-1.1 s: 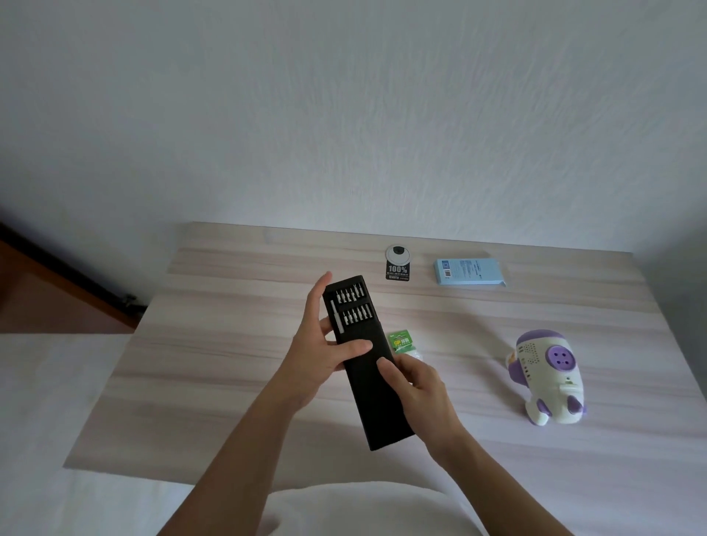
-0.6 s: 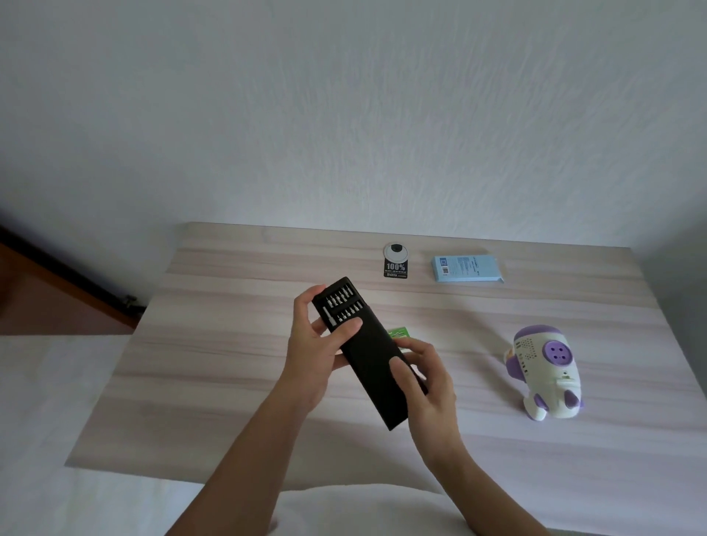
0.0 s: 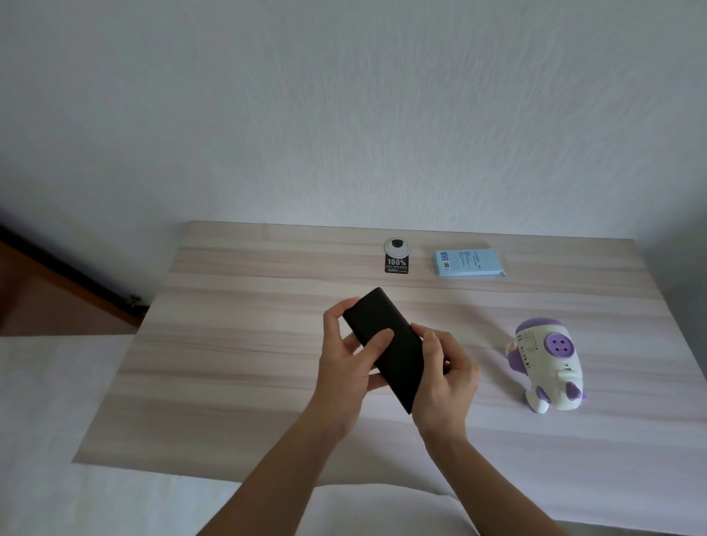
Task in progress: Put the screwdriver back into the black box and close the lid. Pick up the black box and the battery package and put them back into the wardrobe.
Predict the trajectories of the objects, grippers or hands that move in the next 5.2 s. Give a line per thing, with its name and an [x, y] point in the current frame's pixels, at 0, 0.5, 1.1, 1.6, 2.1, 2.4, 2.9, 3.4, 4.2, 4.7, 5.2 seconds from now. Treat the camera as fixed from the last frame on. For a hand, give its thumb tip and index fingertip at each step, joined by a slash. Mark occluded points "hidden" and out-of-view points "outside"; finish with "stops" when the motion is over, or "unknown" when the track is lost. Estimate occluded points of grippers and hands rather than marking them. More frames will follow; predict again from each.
black screwdriver box: [392, 348] [371, 342] [329, 369] [324, 376] [325, 376] [347, 366] [376, 375] [351, 403] outside outside outside
green and white battery package: [398, 336] [398, 336] [398, 336] [380, 334] [375, 331] [387, 324] [412, 355] [439, 375] outside outside hidden
left hand: [390, 338]/[365, 305] [375, 341]/[334, 298] [331, 361]/[330, 353] [328, 369]/[326, 360] [328, 366]/[329, 360] [347, 352]/[350, 342] [383, 369]/[382, 353] [355, 391]/[350, 379] outside outside outside
right hand: [430, 336]/[406, 332] [391, 346]/[386, 331] [415, 378]/[437, 374] [405, 386]/[415, 385] [390, 373]/[390, 373] [398, 353]/[397, 352] [427, 377]/[426, 370] [407, 380]/[402, 373] outside outside outside

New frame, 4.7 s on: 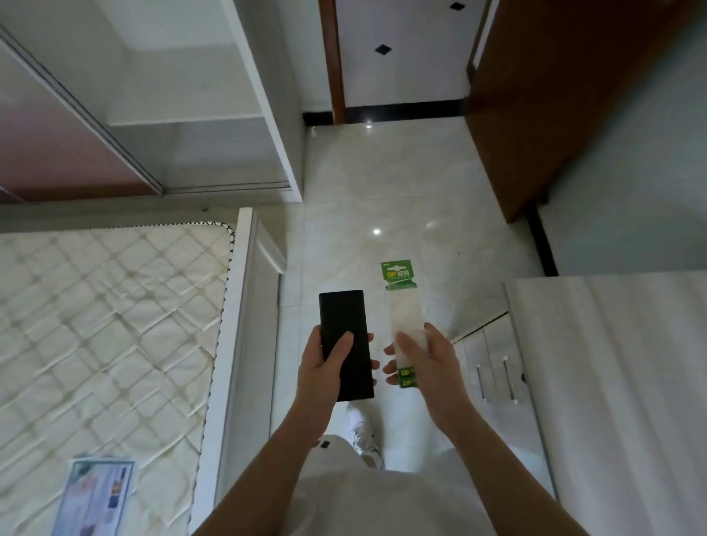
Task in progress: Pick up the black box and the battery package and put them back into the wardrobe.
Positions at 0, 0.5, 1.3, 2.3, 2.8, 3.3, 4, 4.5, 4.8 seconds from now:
black screwdriver box: [347, 345] [307, 267] [291, 136] [164, 71] [115, 47] [94, 32] [20, 21] [65, 23] [89, 36]
green and white battery package: [405, 322] [352, 245] [320, 111] [196, 53] [136, 21] [108, 10] [55, 11] [92, 3] [121, 19]
left hand: [350, 337]/[350, 329] [307, 258]/[306, 255] [290, 128]/[285, 128] [161, 63]/[159, 69] [110, 40]/[108, 46] [89, 26]/[89, 31] [20, 15]/[20, 16] [63, 16]/[71, 21] [89, 31]/[93, 33]
right hand: [400, 337]/[397, 336] [349, 256]/[347, 256] [321, 117]/[322, 123] [198, 60]/[199, 63] [141, 29]/[142, 34] [113, 17]/[118, 24] [59, 19]/[61, 20] [92, 7]/[95, 12] [121, 22]/[122, 26]

